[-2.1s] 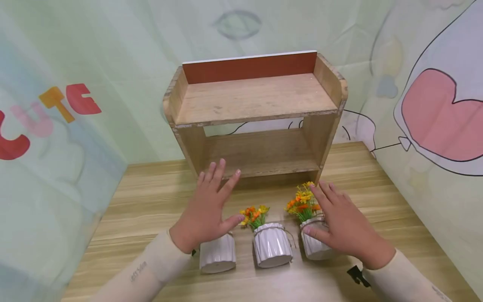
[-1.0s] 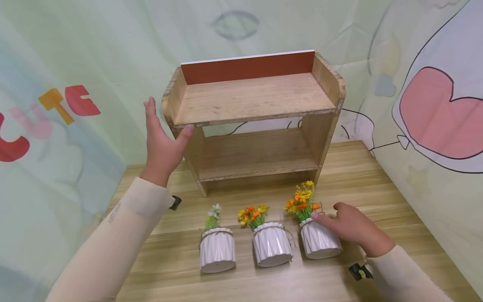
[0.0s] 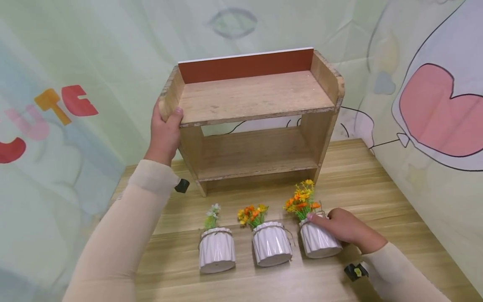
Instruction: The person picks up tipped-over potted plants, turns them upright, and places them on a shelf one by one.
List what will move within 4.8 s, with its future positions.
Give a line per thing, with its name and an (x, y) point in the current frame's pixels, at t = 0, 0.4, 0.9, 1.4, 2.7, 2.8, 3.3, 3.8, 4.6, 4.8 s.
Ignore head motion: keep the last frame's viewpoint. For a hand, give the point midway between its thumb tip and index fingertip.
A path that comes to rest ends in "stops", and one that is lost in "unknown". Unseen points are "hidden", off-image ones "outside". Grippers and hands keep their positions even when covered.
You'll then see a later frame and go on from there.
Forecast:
white pot with large bunch of orange and yellow flowers: (319, 237) (320, 237) (320, 237) (315, 226) (311, 219) (311, 219) (312, 220) (312, 220) (312, 196) (312, 183)
right hand: (307, 222) (307, 223) (308, 225) (307, 213) (302, 214) (302, 214) (300, 213) (300, 213) (302, 188) (303, 174)

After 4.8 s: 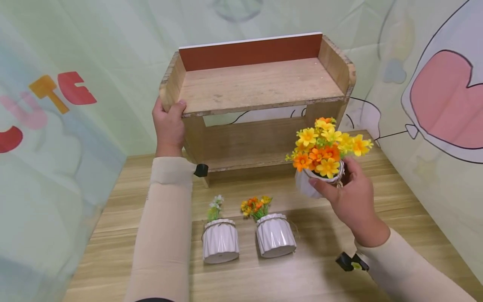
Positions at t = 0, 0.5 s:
white pot with large bunch of orange and yellow flowers: (319, 176) (328, 143)
right hand: (309, 167) (316, 127)

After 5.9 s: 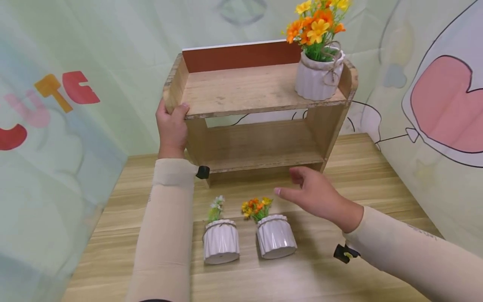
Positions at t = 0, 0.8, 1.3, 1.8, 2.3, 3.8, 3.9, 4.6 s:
white pot with small bunch of orange and yellow flowers: (275, 237) (275, 237) (274, 238) (274, 236) (271, 224) stops
right hand: (273, 180) (268, 222) (262, 225) (263, 225) (261, 212) (261, 217) stops

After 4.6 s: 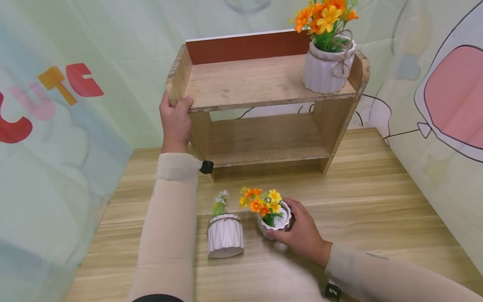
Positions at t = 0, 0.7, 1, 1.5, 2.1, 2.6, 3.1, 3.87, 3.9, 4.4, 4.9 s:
white pot with small bunch of orange and yellow flowers: (274, 219) (272, 195) (275, 178) (280, 155) (281, 127) (280, 98) (281, 81) (274, 72) stops
right hand: (264, 214) (264, 187) (265, 169) (271, 145) (271, 115) (270, 84) (274, 62) (268, 53) (268, 53) (266, 52) (272, 57)

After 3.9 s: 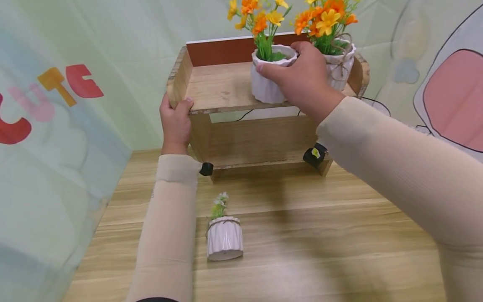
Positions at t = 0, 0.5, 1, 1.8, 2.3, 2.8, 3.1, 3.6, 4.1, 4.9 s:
right hand: (267, 55) (265, 54) (272, 60) (259, 124) (238, 178) (230, 209) (228, 223) (216, 226) (215, 227) (224, 220)

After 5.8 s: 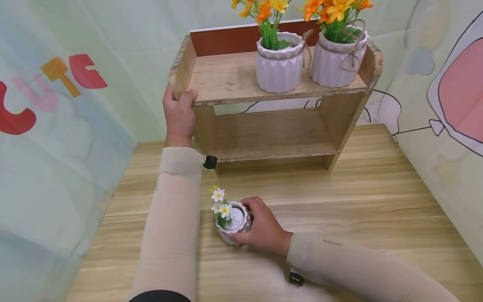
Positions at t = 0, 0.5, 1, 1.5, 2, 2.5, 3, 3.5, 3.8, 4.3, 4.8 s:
white pot with white daisies: (233, 223) (235, 225) (235, 224) (237, 217) (236, 180) (228, 143) (220, 116) (210, 88) (210, 75) (210, 71) (211, 69)
right hand: (227, 218) (228, 221) (225, 221) (227, 210) (226, 172) (217, 133) (208, 102) (198, 71) (199, 57) (194, 56) (200, 53)

